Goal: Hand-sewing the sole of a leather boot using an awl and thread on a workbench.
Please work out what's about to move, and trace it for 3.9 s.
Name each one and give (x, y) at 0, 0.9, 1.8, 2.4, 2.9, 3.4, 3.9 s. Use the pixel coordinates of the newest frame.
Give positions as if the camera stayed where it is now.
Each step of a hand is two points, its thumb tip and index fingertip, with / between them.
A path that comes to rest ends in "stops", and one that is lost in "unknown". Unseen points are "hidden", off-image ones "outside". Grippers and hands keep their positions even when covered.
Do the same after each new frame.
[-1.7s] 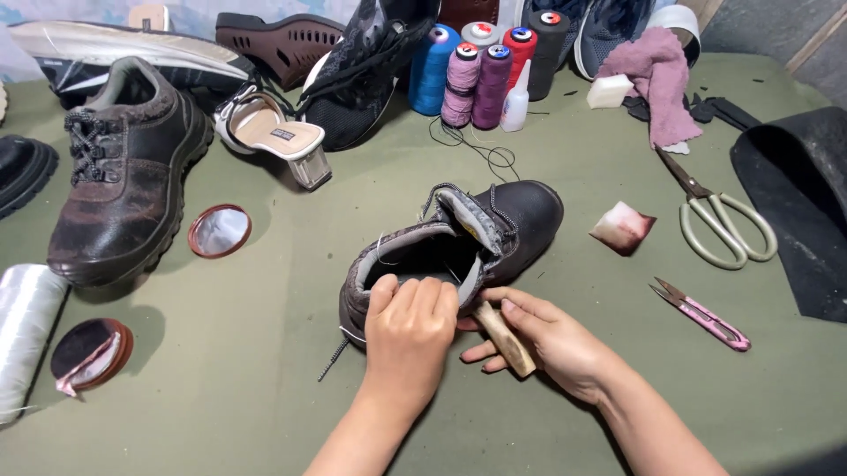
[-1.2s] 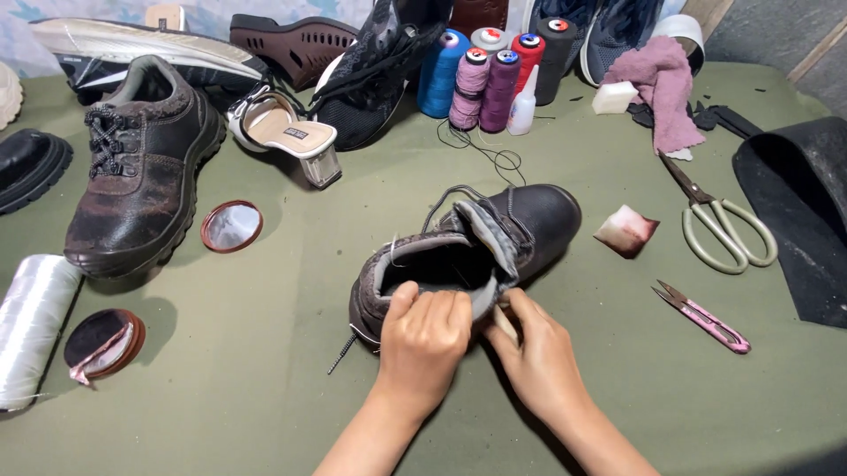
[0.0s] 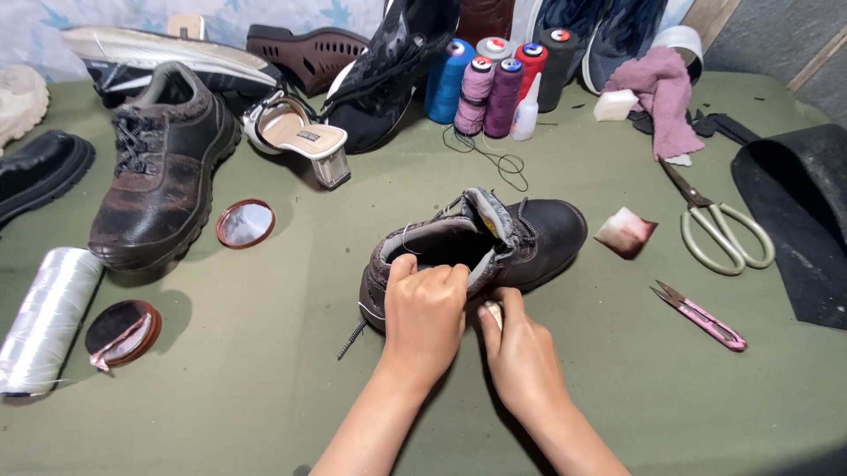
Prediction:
black leather boot with yellow tongue label: (479, 258) (484, 260) (486, 260) (491, 258) (503, 260) stops
wooden-handled awl: (492, 313) (491, 321) hidden hidden hidden hidden (509, 322)
left hand: (433, 297)/(449, 304) (435, 297)/(452, 300) (439, 302)/(452, 300) (439, 303)/(457, 298) (455, 294)/(472, 294) stops
right hand: (484, 312)/(489, 303) (488, 311)/(484, 326) (487, 314)/(499, 321) (491, 324)/(491, 310) (502, 327)/(506, 307) (503, 331)/(505, 306) (508, 323)/(499, 299)

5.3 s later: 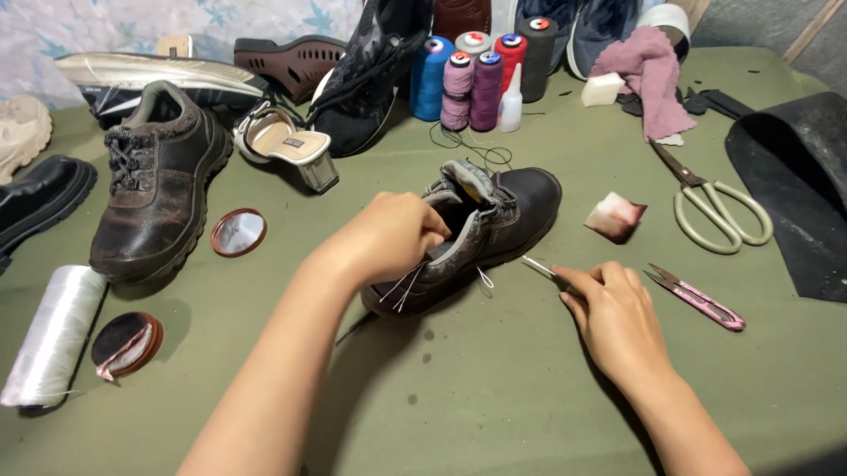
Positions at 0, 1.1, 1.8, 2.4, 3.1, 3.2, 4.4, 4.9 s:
black leather boot with yellow tongue label: (468, 235) (458, 232) (463, 235) (461, 233) (462, 233) (462, 233) (442, 214) (442, 214)
wooden-handled awl: (561, 280) (593, 299) stops
white sewing thread: (486, 278) (487, 268) (482, 280) (477, 274) (483, 284) (482, 280) (481, 291) (527, 262)
left hand: (438, 235)/(444, 239) (434, 225)/(438, 236) (431, 233)/(433, 245) (434, 236)/(433, 247) (431, 237)/(429, 251) (431, 238)/(429, 252) (464, 237)/(479, 233) (480, 243)/(477, 247)
right hand: (568, 300)/(558, 279) (502, 267)/(502, 268) (508, 270)/(504, 273) (482, 273)/(483, 275) (494, 291)/(494, 305) (503, 291)/(504, 313) (523, 326)/(492, 335) (520, 282)/(546, 259)

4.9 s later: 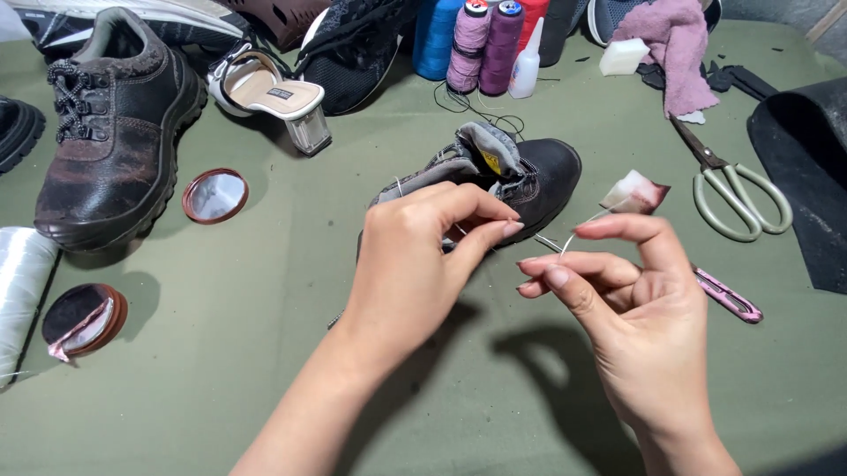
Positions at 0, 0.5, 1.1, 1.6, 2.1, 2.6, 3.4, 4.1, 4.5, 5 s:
black leather boot with yellow tongue label: (479, 185) (479, 185) (479, 185) (479, 185) (479, 185) (479, 185) (479, 185) (479, 185) (479, 185) (480, 220)
wooden-handled awl: (556, 247) (556, 247) (556, 247) (556, 247) (556, 247) (556, 247) (556, 247) (556, 247) (556, 247) (608, 285)
white sewing thread: (565, 247) (558, 212) (564, 245) (564, 231) (583, 248) (584, 246) (533, 258) (523, 285) (517, 322) (522, 345)
left hand: (512, 222)/(509, 227) (509, 196)/(509, 206) (563, 239)/(556, 236) (572, 189)/(562, 192) (576, 253)/(571, 248) (570, 245)/(574, 246) (450, 204)/(444, 204) (370, 211)/(365, 216) (310, 313)/(300, 296) (473, 262)/(451, 223)
right hand: (554, 270)/(585, 244) (549, 246)/(567, 211) (567, 253)/(572, 244) (554, 252)/(560, 248) (571, 260)/(578, 265) (563, 263)/(568, 265) (561, 265)/(566, 270) (559, 300)/(561, 305) (526, 423)/(519, 401) (585, 304)/(594, 285)

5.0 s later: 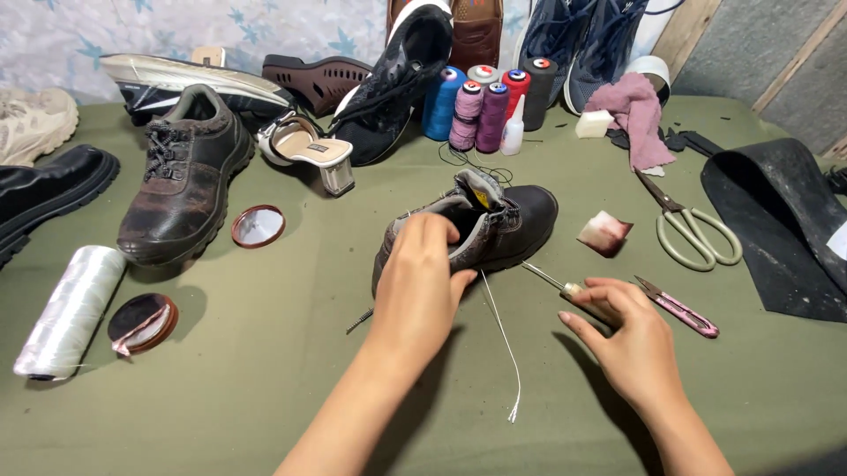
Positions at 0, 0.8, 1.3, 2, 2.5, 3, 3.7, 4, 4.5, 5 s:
black leather boot with yellow tongue label: (471, 235) (480, 234) (494, 251) (493, 248) (492, 248) (495, 253) (494, 258) (495, 256) (496, 252) (492, 241)
wooden-handled awl: (576, 294) (581, 297) (553, 354) (530, 325) (527, 324) (505, 303) (502, 341) (505, 342) (523, 308) (515, 273)
left hand: (469, 278)/(450, 244) (468, 264)/(457, 250) (482, 270)/(472, 244) (478, 260)/(457, 239) (478, 259)/(449, 245) (484, 270)/(460, 248) (478, 282)/(458, 273) (477, 281)/(456, 273) (481, 261)/(467, 249) (473, 247)/(475, 243)
right hand: (565, 319)/(572, 303) (580, 312)/(585, 293) (555, 375)/(550, 345) (530, 341)/(523, 316) (527, 342)/(522, 315) (514, 343)/(514, 315) (498, 353)/(503, 335) (498, 350)/(502, 333) (523, 325)/(524, 306) (545, 310)/(533, 309)

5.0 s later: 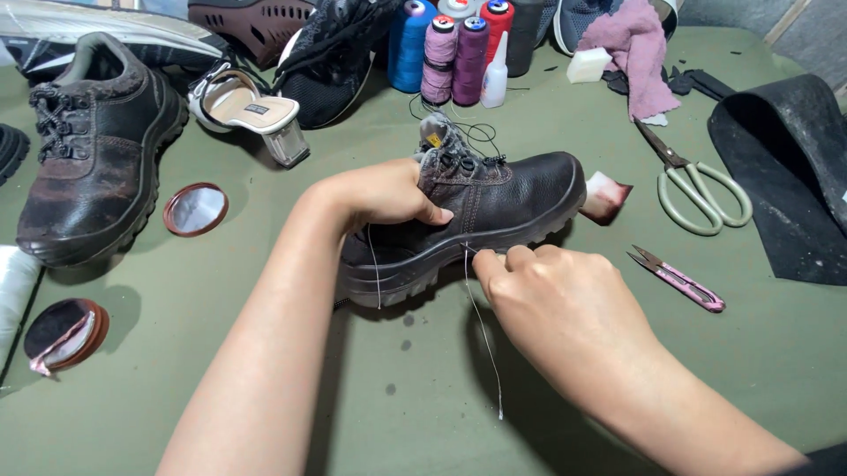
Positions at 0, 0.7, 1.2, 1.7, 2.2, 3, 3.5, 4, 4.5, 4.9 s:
wooden-handled awl: (492, 257) (456, 279) (476, 283) (483, 272) (482, 279) (480, 290) (488, 283) (488, 287) (493, 300) (493, 320)
left hand: (446, 221)/(448, 215) (454, 218)/(436, 213) (456, 227)/(433, 212) (456, 221)/(430, 218) (455, 222)/(435, 208) (455, 227)/(433, 218) (456, 227)/(431, 208) (457, 231)/(434, 212) (470, 234)/(440, 234) (455, 232)/(430, 218)
right hand: (529, 293)/(516, 293) (496, 288)/(486, 292) (525, 296)/(507, 295) (514, 294)/(485, 267) (514, 271)/(490, 251) (499, 295)/(473, 258) (507, 303)/(475, 254) (511, 312)/(475, 255) (485, 297)/(474, 274) (669, 277)/(654, 253)

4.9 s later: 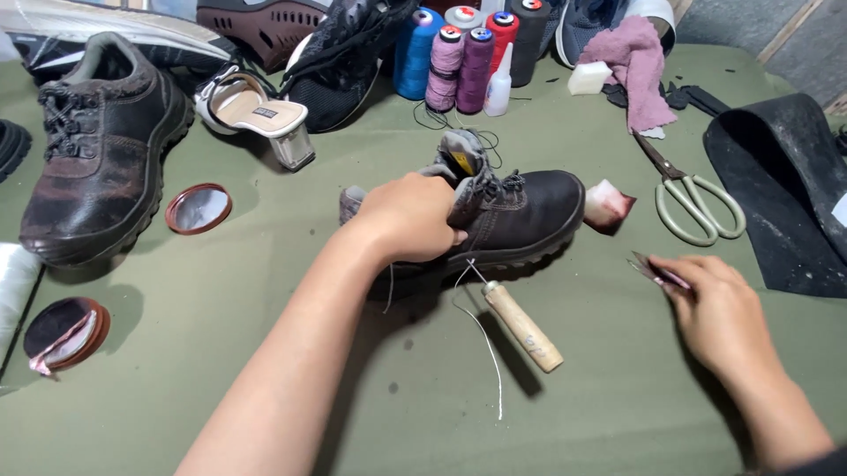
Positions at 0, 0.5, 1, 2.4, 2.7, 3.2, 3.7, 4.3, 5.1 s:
wooden-handled awl: (516, 321) (516, 321) (476, 316) (505, 333) (502, 333) (507, 333) (513, 323) stops
pink thread snips: (667, 275) (714, 277) stops
left hand: (460, 236)/(435, 222) (450, 238)/(429, 228) (480, 270)/(424, 246) (410, 234)/(430, 243) (415, 231)/(436, 242) (424, 228)/(455, 233) (421, 230)/(451, 227) (412, 237)/(422, 255) (404, 246)/(413, 268)
right hand: (666, 284)/(652, 261) (510, 317)/(503, 301) (471, 315)/(467, 283) (488, 369)/(501, 307) (495, 363)/(501, 312) (490, 371)/(499, 319) (513, 357)/(505, 317) (506, 364)/(505, 322) (515, 359)/(509, 333)

